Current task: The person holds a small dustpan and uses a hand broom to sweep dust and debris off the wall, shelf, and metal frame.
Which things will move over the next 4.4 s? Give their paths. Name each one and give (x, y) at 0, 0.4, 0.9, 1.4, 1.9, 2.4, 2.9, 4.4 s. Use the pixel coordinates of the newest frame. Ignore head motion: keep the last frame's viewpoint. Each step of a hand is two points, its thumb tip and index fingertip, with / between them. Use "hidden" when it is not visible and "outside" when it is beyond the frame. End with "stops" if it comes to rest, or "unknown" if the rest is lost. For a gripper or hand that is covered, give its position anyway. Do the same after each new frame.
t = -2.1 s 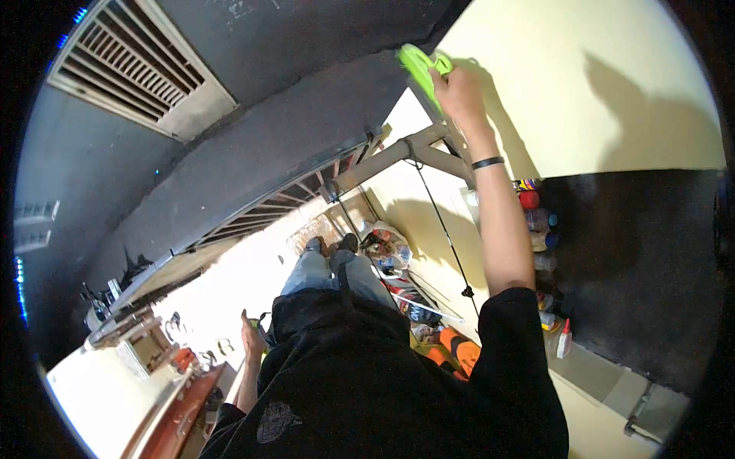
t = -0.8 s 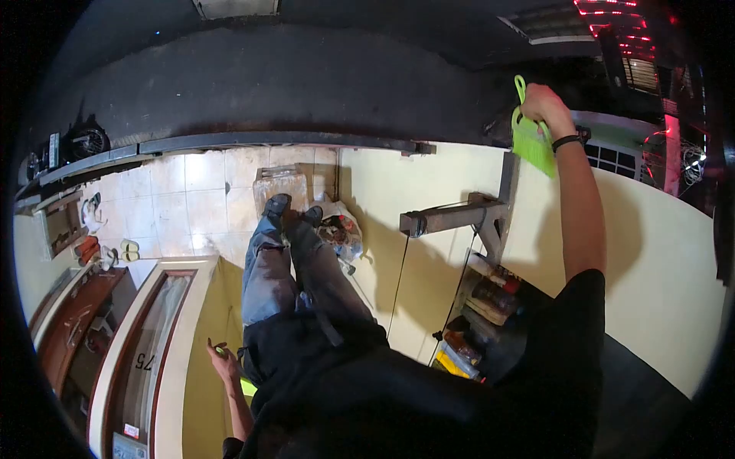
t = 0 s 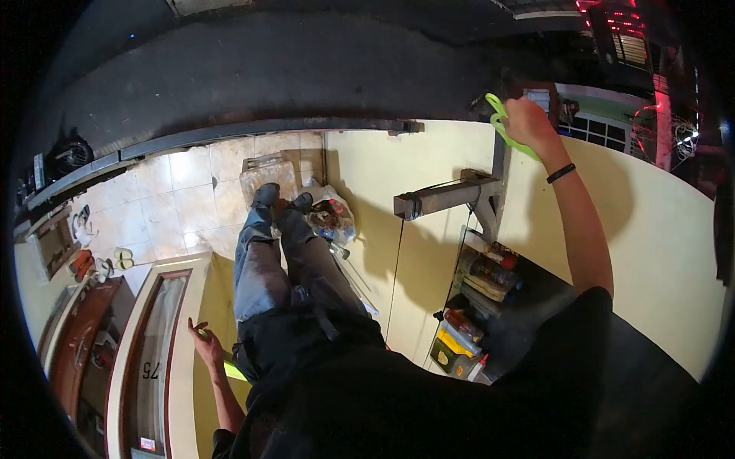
lime green hand broom: (505, 126) (497, 161) (475, 152) (458, 125) (534, 233) (515, 270) (480, 242) (453, 243)
small lime green dustpan: (233, 371) (242, 377) (237, 375) (235, 369) (226, 357) (192, 307) (197, 323) hidden
left hand: (208, 332)/(190, 317) (221, 340)/(206, 326) (215, 336)/(199, 320) (217, 331)/(201, 316) (217, 318)/(192, 301) (197, 300)/(183, 288) (185, 283)/(171, 265) (154, 235)/(139, 216)
right hand: (500, 131)/(508, 127) (498, 149)/(508, 148) (475, 143)/(487, 143) (473, 124)/(485, 128) (543, 225)/(549, 221) (524, 274)/(531, 272) (488, 258)/(484, 255) (437, 259)/(445, 252)

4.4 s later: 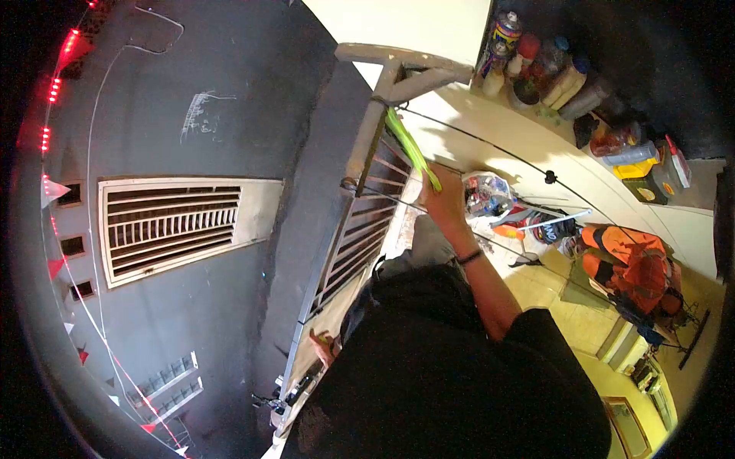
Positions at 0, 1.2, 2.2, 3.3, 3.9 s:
lime green hand broom: (411, 147) (434, 177) (428, 224) (427, 125) (440, 107)
small lime green dustpan: hidden hidden (311, 298) (329, 255) (332, 254)
left hand: (327, 336)/(315, 335) (333, 336)/(322, 336) (323, 251)/(314, 250) (339, 224)/(330, 218) (340, 223)/(332, 216)
right hand: (423, 170)/(422, 157) (435, 183)/(437, 174) (442, 235)/(437, 222) (448, 120)/(445, 112) (460, 106)/(457, 99)

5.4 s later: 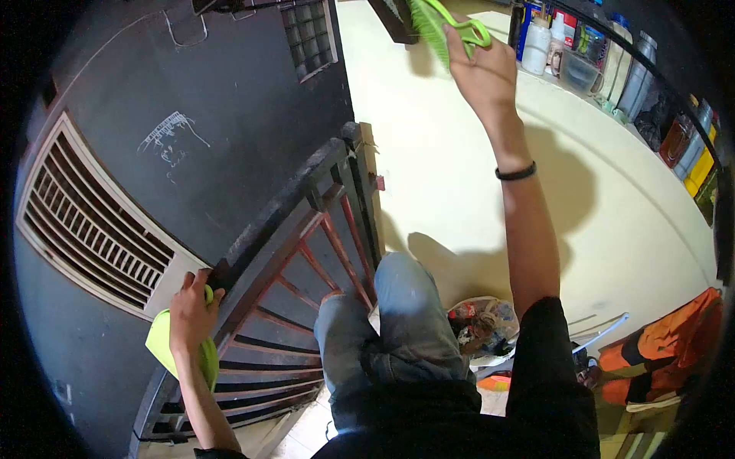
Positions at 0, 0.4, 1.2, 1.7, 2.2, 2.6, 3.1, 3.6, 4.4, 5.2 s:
lime green hand broom: (443, 25) (460, 27) (456, 55) (491, 84) (516, 51) (488, 55) (517, 40) (480, 47) (422, 40) (437, 33)
right hand: (458, 37)/(462, 27) (475, 58)/(461, 28) (464, 85)/(442, 53) (512, 84)/(515, 71) (541, 64)/(536, 60) (503, 72)/(515, 65) (530, 58)/(536, 47) (502, 64)/(507, 57) (430, 44)/(437, 26) (447, 45)/(458, 36)

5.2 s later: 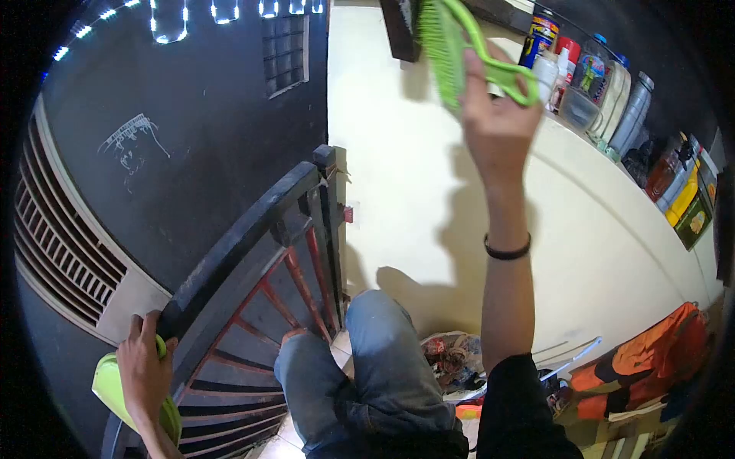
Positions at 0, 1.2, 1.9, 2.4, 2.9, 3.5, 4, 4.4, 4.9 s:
lime green hand broom: (459, 50) (449, 109) (430, 115) (324, 152) (310, 26) (270, 89) (262, 52) (285, 22) (248, 39)
small lime green dustpan: (133, 394) (128, 396) (131, 397) (184, 428) (157, 394) (149, 386) (150, 390) (154, 395) (154, 395)
left hand: (170, 346)/(154, 316) (169, 348)/(152, 318) (171, 351)/(155, 320) (181, 367)/(149, 325) (173, 358)/(152, 323) stops
right hand: (472, 66)/(481, 57) (468, 108)/(471, 99) (449, 121)/(449, 110) (335, 170)/(323, 122) (315, 38)/(314, 32) (282, 89)/(288, 84) (272, 78)/(248, 71) (306, 29)/(302, 26) (278, 43)/(263, 40)

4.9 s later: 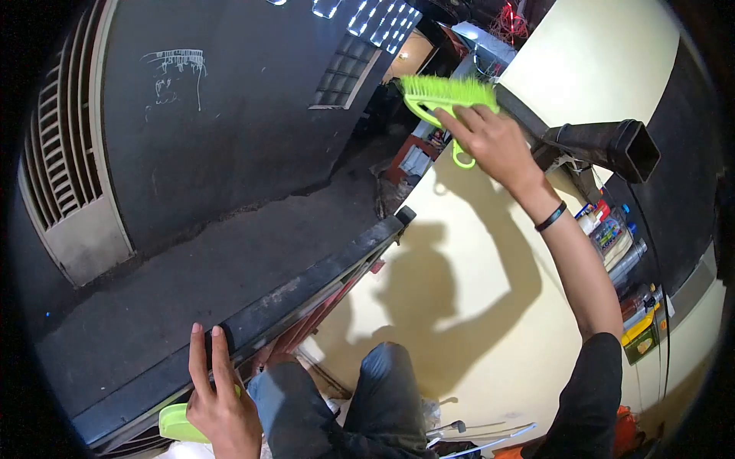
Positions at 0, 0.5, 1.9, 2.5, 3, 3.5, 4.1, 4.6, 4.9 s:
lime green hand broom: (450, 103) (487, 112) (477, 115) (495, 144) (497, 133) (437, 107) (487, 141) (434, 101) (465, 90)
small lime green dustpan: (191, 422) (194, 423) (199, 423) (202, 427) (199, 426) (206, 424) (214, 424) (198, 414) (199, 419)
right hand: (474, 131)/(463, 116) (484, 133)/(493, 99) (484, 130)/(504, 114) (512, 163)/(513, 155) (517, 158)/(515, 144) (468, 129)/(475, 125) (494, 155)/(499, 154) (441, 116)/(442, 107) (455, 96)/(457, 91)

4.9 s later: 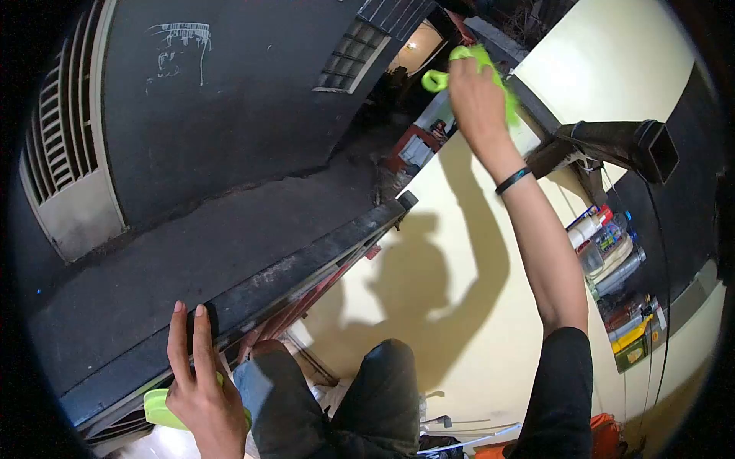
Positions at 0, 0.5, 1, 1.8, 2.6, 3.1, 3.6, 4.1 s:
lime green hand broom: (480, 76) (476, 131) (445, 155) (498, 131) (494, 121) (508, 114) (520, 133) (526, 164)
small lime green dustpan: (178, 407) (171, 405) (159, 387) (163, 395) (158, 394) (158, 392) (168, 399) (170, 398)
left hand: (203, 359)/(198, 311) (201, 362)/(197, 312) (195, 345)/(194, 310) (197, 349)/(195, 311) (202, 353)/(201, 308) stops
right hand: (469, 80)/(472, 76) (471, 145)/(470, 130) (464, 157)/(453, 147) (447, 145)/(451, 149) (463, 127)/(468, 124) (466, 128)/(475, 126) (469, 158)/(474, 158) (482, 179)/(489, 177)

